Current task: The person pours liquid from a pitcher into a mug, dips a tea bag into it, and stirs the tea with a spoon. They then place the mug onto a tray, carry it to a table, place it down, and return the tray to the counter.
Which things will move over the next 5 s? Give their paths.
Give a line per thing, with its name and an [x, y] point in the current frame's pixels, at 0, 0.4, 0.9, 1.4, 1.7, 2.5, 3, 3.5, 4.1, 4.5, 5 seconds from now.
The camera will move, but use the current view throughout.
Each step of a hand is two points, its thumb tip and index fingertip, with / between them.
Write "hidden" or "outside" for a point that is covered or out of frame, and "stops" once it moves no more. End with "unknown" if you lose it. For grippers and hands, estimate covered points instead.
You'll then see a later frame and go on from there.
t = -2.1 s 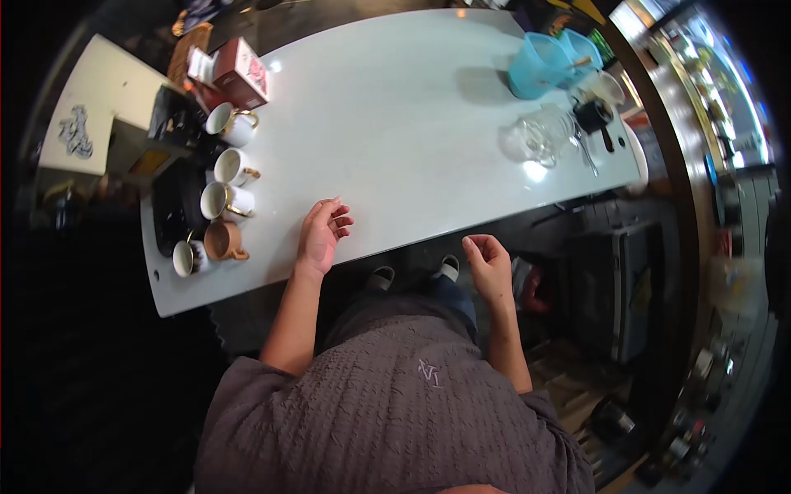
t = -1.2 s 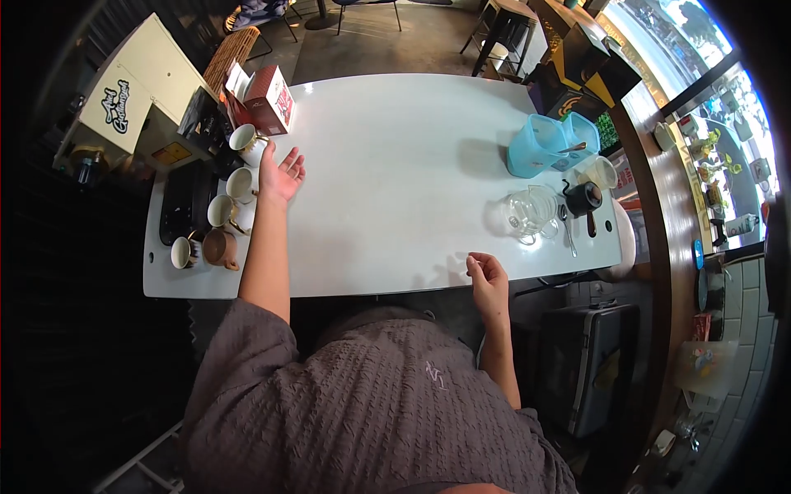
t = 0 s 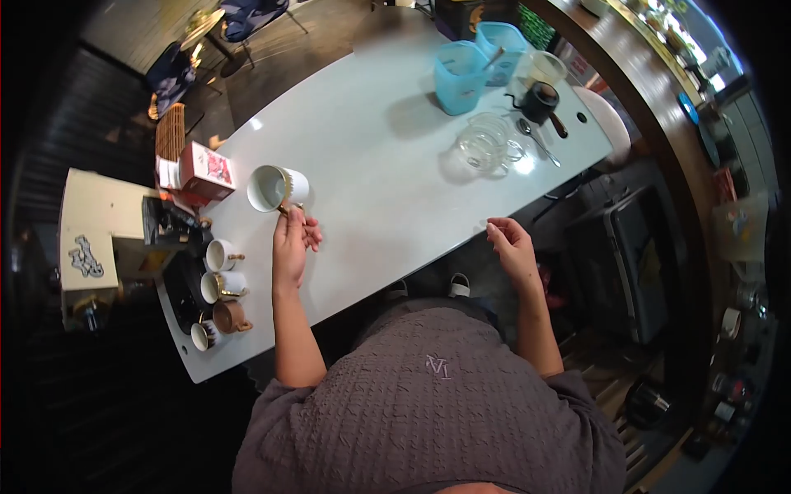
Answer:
tall white mug with gold rim and handle: [277, 189] [472, 151] [430, 148] [232, 282] [215, 319] [231, 287] [388, 244] [451, 261] [435, 240] [493, 208] [486, 222]
olive green cleaning cloth: [650, 261] [650, 261] [642, 250] [449, 196] [310, 221] [422, 194] [605, 250] [527, 158] [547, 191] [647, 266] [648, 275]
left hand: [290, 210]/[303, 219] [480, 190]/[477, 209] [450, 186]/[453, 204] [255, 310]/[273, 313] [232, 343]/[244, 348] [243, 329]/[259, 333] [418, 292]/[426, 298] [498, 304]/[491, 313] [472, 281]/[474, 291] [515, 252]/[508, 269] [511, 261]/[511, 270]
right hand: [490, 226]/[489, 222] [640, 257]/[648, 263] [643, 255]/[646, 261] [450, 210]/[457, 193] [310, 243]/[309, 231] [417, 221]/[419, 202] [601, 248]/[605, 246] [533, 166]/[536, 159] [560, 203]/[559, 195] [651, 262]/[658, 260] [590, 238]/[590, 238]

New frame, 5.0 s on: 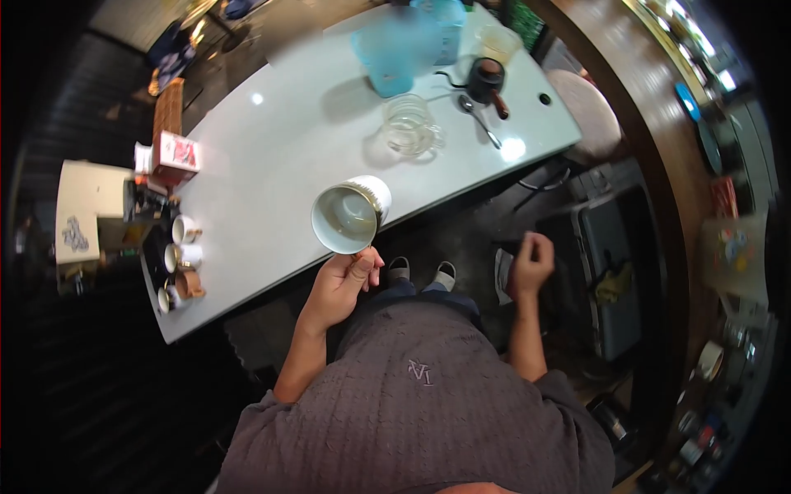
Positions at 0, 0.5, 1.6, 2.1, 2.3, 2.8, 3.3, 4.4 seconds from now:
tall white mug with gold rim and handle: [350, 214] [295, 302] [267, 413] [355, 478] outside outside outside outside
left hand: [368, 256]/[378, 265] [306, 335]/[315, 337] [287, 421]/[288, 414] [379, 481]/[371, 472] outside outside outside outside
right hand: [530, 236]/[530, 237] [311, 269]/[303, 245] [249, 417]/[257, 411] [309, 474]/[336, 470] outside outside outside outside

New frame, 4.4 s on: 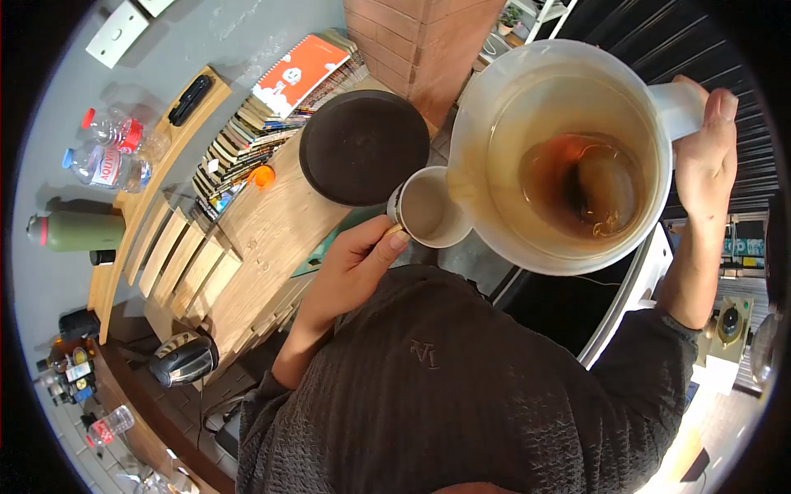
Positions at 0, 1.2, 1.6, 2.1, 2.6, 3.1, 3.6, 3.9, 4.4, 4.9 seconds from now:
tall white mug with gold rim and handle: [430, 207] [420, 213] [422, 211] [424, 214] [419, 216] [419, 218] [420, 224] [422, 224] [426, 226] [420, 232]
large translucent plastic pitcher: [562, 158] [566, 171] [563, 166] [564, 167] [561, 174] [552, 173] [550, 170] [549, 177] [553, 184] [551, 192]
left hand: [403, 234]/[411, 239] [390, 252]/[407, 241] [392, 252]/[407, 235] [392, 254]/[409, 239] [391, 258]/[404, 238] [388, 259]/[405, 245] [393, 257]/[407, 266] [396, 256]/[410, 267] [400, 258]/[409, 274] [394, 262]/[408, 278]

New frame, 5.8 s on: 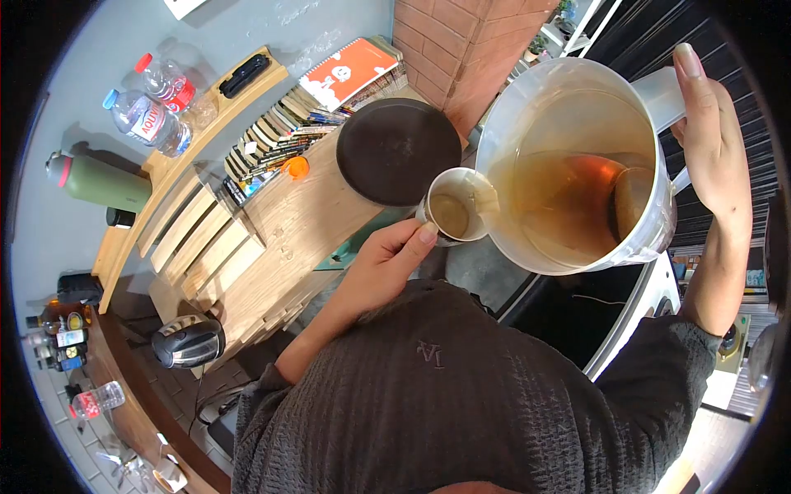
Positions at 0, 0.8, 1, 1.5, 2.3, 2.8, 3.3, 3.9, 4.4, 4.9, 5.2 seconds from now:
tall white mug with gold rim and handle: [459, 206] [406, 189] [405, 186] [422, 186] [464, 202] [483, 207] [491, 207] [498, 206] [504, 209] stops
large translucent plastic pitcher: [575, 167] [533, 146] [531, 142] [545, 145] [576, 163] [591, 171] [596, 171] [602, 171] [606, 176] stops
left hand: [430, 233]/[442, 243] [378, 214]/[391, 231] [376, 213]/[393, 229] [391, 213]/[398, 238] [434, 231]/[445, 238] [456, 236]/[461, 251] [465, 231]/[463, 255] [472, 231]/[472, 247] [477, 234]/[474, 253] [478, 234]/[473, 256] [478, 238]/[471, 260]
right hand: [693, 85]/[680, 54] [650, 32]/[648, 38] [652, 26]/[648, 25] [666, 43]/[647, 17] [695, 78]/[678, 42] [706, 92]/[689, 55] [711, 95]/[694, 58] [715, 101]/[701, 64] [720, 105]/[706, 72] [722, 114]/[708, 74] [722, 113]/[708, 74]

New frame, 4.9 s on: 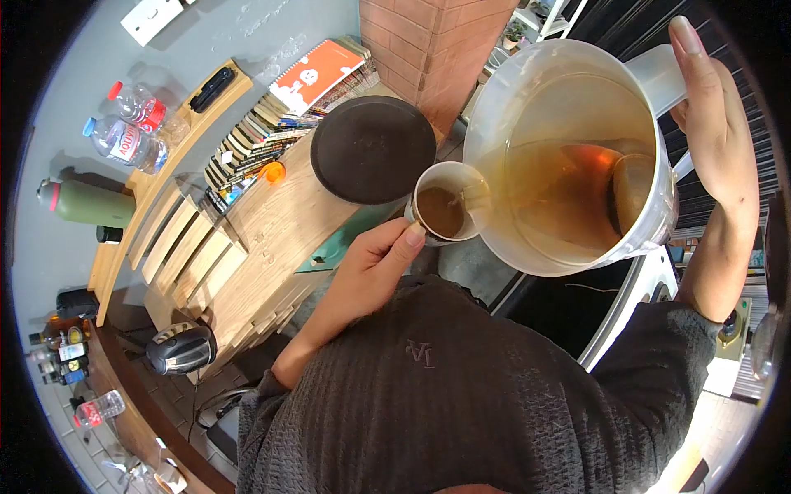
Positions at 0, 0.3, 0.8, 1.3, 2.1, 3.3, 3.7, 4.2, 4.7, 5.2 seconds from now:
tall white mug with gold rim and handle: [449, 203] [448, 205] [447, 206] [445, 207] [445, 204] [446, 207] [450, 212] [449, 216] [427, 215] [388, 215]
large translucent plastic pitcher: [570, 158] [569, 161] [569, 161] [567, 163] [566, 159] [569, 164] [572, 170] [569, 175] [546, 165] [508, 152]
left hand: [418, 230]/[420, 252] [418, 233]/[418, 257] [418, 235]/[418, 256] [415, 236]/[416, 258] [416, 231]/[418, 253] [421, 232]/[420, 255] [421, 238]/[419, 263] [420, 241]/[422, 263] [401, 242]/[400, 267] [363, 244]/[371, 268]
right hand: [698, 69]/[678, 29] [698, 68]/[678, 29] [705, 73]/[685, 28] [706, 74]/[685, 29] [699, 74]/[680, 28] [709, 83]/[691, 33] [711, 91]/[694, 40] [712, 81]/[696, 38] [684, 62]/[668, 18] [652, 31]/outside

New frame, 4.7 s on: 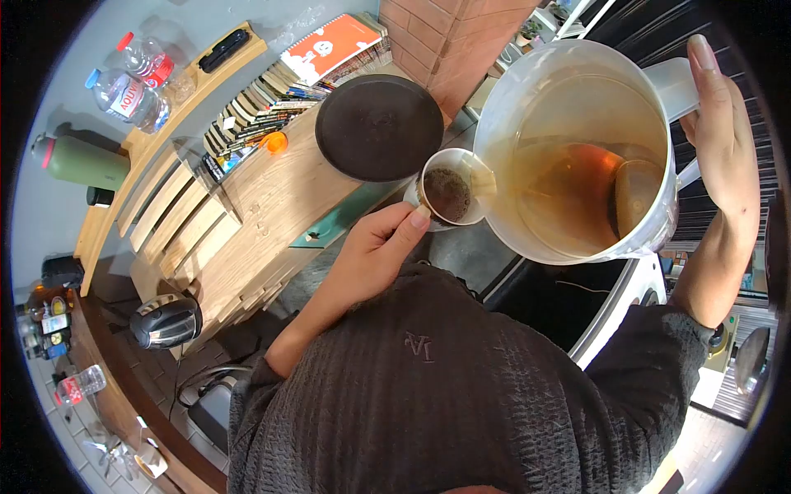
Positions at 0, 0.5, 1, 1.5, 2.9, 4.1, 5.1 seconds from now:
tall white mug with gold rim and handle: [451, 189] [412, 184] [370, 184] [312, 179] [174, 239] [268, 134] [604, 280]
large translucent plastic pitcher: [575, 153] [538, 134] [484, 117] [405, 101] [278, 145] [299, 147] [299, 147]
left hand: [423, 214]/[417, 241] [384, 212]/[387, 239] [343, 215]/[352, 239] [289, 210]/[304, 233] [166, 266]/[185, 284] [227, 147]/[234, 175] [602, 272]/[576, 282]
right hand: [708, 83]/[697, 42] [683, 51]/[664, 5] outside outside [337, 115]/[322, 135] outside outside

